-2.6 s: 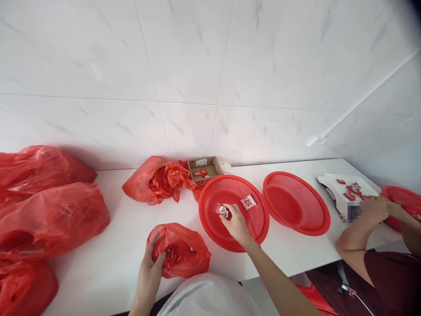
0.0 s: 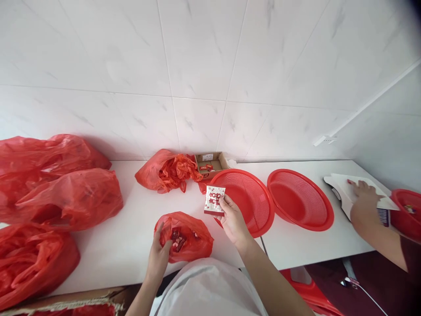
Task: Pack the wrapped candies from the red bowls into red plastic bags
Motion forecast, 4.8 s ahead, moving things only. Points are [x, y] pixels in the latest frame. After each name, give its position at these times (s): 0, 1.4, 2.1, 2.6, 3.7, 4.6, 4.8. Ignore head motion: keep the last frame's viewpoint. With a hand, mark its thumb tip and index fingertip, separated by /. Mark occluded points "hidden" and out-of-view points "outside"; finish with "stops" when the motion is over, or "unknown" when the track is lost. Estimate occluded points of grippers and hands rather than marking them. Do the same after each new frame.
red plastic bag: [184, 236] [159, 237] [178, 230] [183, 230] [185, 243] [193, 248] [194, 248]
red plastic mesh bowl: [242, 202] [242, 202] [241, 202] [266, 188] stops
left hand: [171, 237]/[163, 222] [129, 240]/[131, 240] [152, 229]/[154, 233] [163, 226]/[163, 218] unknown
right hand: [220, 197]/[215, 195] [199, 214]/[194, 213] [230, 231]/[227, 225] [241, 206]/[240, 196] [226, 211]/[226, 209] [204, 237]/[197, 232] [204, 250]/[200, 245]

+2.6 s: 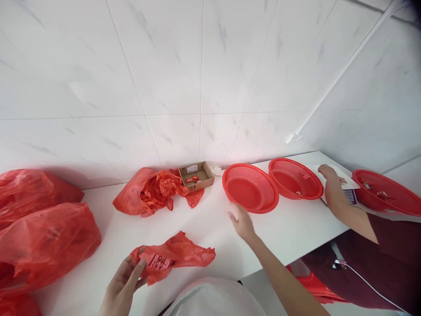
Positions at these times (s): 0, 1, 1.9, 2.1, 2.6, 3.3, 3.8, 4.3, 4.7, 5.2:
red plastic bag: [171, 256] [173, 271] [182, 274] [183, 275] [187, 273] [188, 232] [185, 272] [182, 290] [149, 286] outside
right hand: [229, 214]/[228, 204] [213, 225]/[213, 222] [191, 261]/[183, 257] [192, 277]/[187, 272] [187, 254]/[179, 258] [217, 211]/[218, 218] [195, 236]/[195, 243] [181, 245]/[185, 254] [172, 238]/[181, 244] outside

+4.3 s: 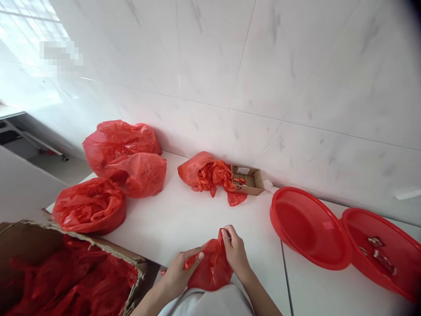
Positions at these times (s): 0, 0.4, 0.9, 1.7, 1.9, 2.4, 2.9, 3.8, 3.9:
red plastic bag: [210, 265] [188, 242] [175, 277] outside outside hidden hidden hidden hidden
red plastic bag: hidden hidden hidden hidden hidden hidden [224, 178] [236, 231] [236, 239]
left hand: [206, 253]/[215, 257] [150, 270]/[167, 263] [162, 283]/[167, 295] outside outside [173, 235]/[173, 231] [197, 222]/[196, 223] [216, 230]/[210, 212] [219, 252]/[221, 225]
right hand: [224, 229]/[223, 239] [219, 219]/[223, 229] [178, 262]/[178, 266] [201, 253]/[203, 260] [204, 253]/[206, 259] [228, 229]/[222, 231] [225, 186]/[223, 182] [245, 219]/[246, 220] [256, 218]/[256, 219]

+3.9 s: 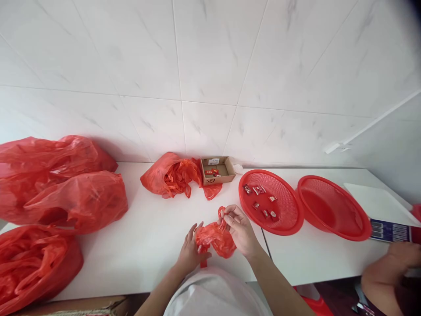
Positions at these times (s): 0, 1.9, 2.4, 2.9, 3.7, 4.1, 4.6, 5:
red plastic bag: [216, 238] [218, 242] [216, 239] [221, 240] [236, 234] [237, 231] [234, 240] [232, 240]
red candy packet with round logo: [273, 214] [273, 214] [273, 214] [273, 214] hidden hidden [235, 218] [226, 222]
small red wrapped candy: [266, 213] [266, 213] [266, 213] [266, 213] hidden hidden [249, 232] [243, 241]
left hand: [204, 254]/[202, 226] [193, 232]/[190, 247] [211, 245]/[212, 242] [184, 230]/[191, 220] [205, 238]/[205, 218] [207, 235]/[205, 215] [211, 240]/[205, 217] [211, 238]/[204, 215]
right hand: [227, 215]/[228, 215] [221, 241]/[223, 244] [228, 250]/[225, 246] [239, 268]/[226, 256] [266, 210]/[267, 208] [266, 210]/[267, 207] [240, 222]/[235, 216] [234, 229]/[232, 227]

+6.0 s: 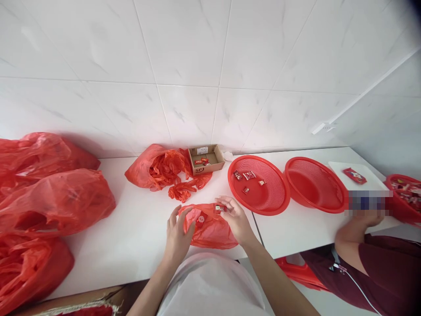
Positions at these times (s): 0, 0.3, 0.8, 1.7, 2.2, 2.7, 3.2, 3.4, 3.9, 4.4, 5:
red plastic bag: [210, 226] [210, 226] [210, 226] [208, 225] [210, 222] [213, 225] [212, 225] [213, 224] [212, 226] [210, 244] [210, 244]
small red wrapped candy: [220, 208] [209, 215] [204, 215] [212, 227] [206, 228] stops
small red wrapped candy: [246, 190] [246, 190] [246, 190] [246, 190] [246, 190] [246, 190] [246, 190] [238, 186] [239, 185] [203, 212] [205, 228]
left hand: [192, 222]/[190, 209] [205, 216]/[208, 220] [200, 217]/[197, 227] [186, 231]/[189, 225] [188, 229]/[189, 214] [190, 227]/[190, 212] [192, 224]/[190, 211] [189, 227]/[188, 212] [189, 226]/[187, 213] [197, 215]/[202, 213] [193, 230]/[196, 235]
right hand: [221, 212]/[221, 199] [210, 221]/[205, 203] [212, 217]/[213, 226] [213, 224]/[214, 230] [216, 211]/[216, 212] [247, 190]/[248, 182] [243, 193]/[241, 186] [236, 193]/[235, 188] [239, 186]/[239, 185] [209, 214]/[206, 209] [211, 225]/[208, 211]

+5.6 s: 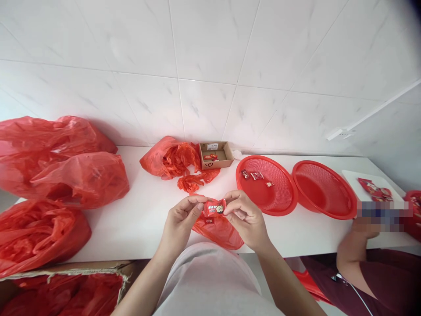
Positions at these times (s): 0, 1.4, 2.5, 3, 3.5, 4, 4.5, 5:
red plastic bag: [218, 229] [218, 219] [215, 222] [218, 219] [220, 218] [222, 215] [219, 218] [218, 220]
small red wrapped candy: [214, 208] [202, 224] stops
dark red square candy packet: [245, 175] [244, 177] [227, 192] [224, 222] stops
red candy packet with white edges: [257, 176] [257, 176] [257, 176] [257, 176] [257, 176] [256, 178] [251, 186] [240, 192]
left hand: [205, 204]/[209, 201] [199, 213]/[198, 205] [199, 214]/[196, 203] [195, 216]/[194, 203] [201, 212]/[197, 202] [203, 204]/[198, 198] [201, 211]/[197, 201] [200, 215]/[195, 201]
right hand: [226, 212]/[224, 216] [244, 176]/[243, 173] [228, 199]/[226, 192] [227, 214]/[223, 199] [262, 186]/[261, 179] [253, 176]/[253, 173] [251, 184]/[255, 173] [246, 190]/[241, 188]

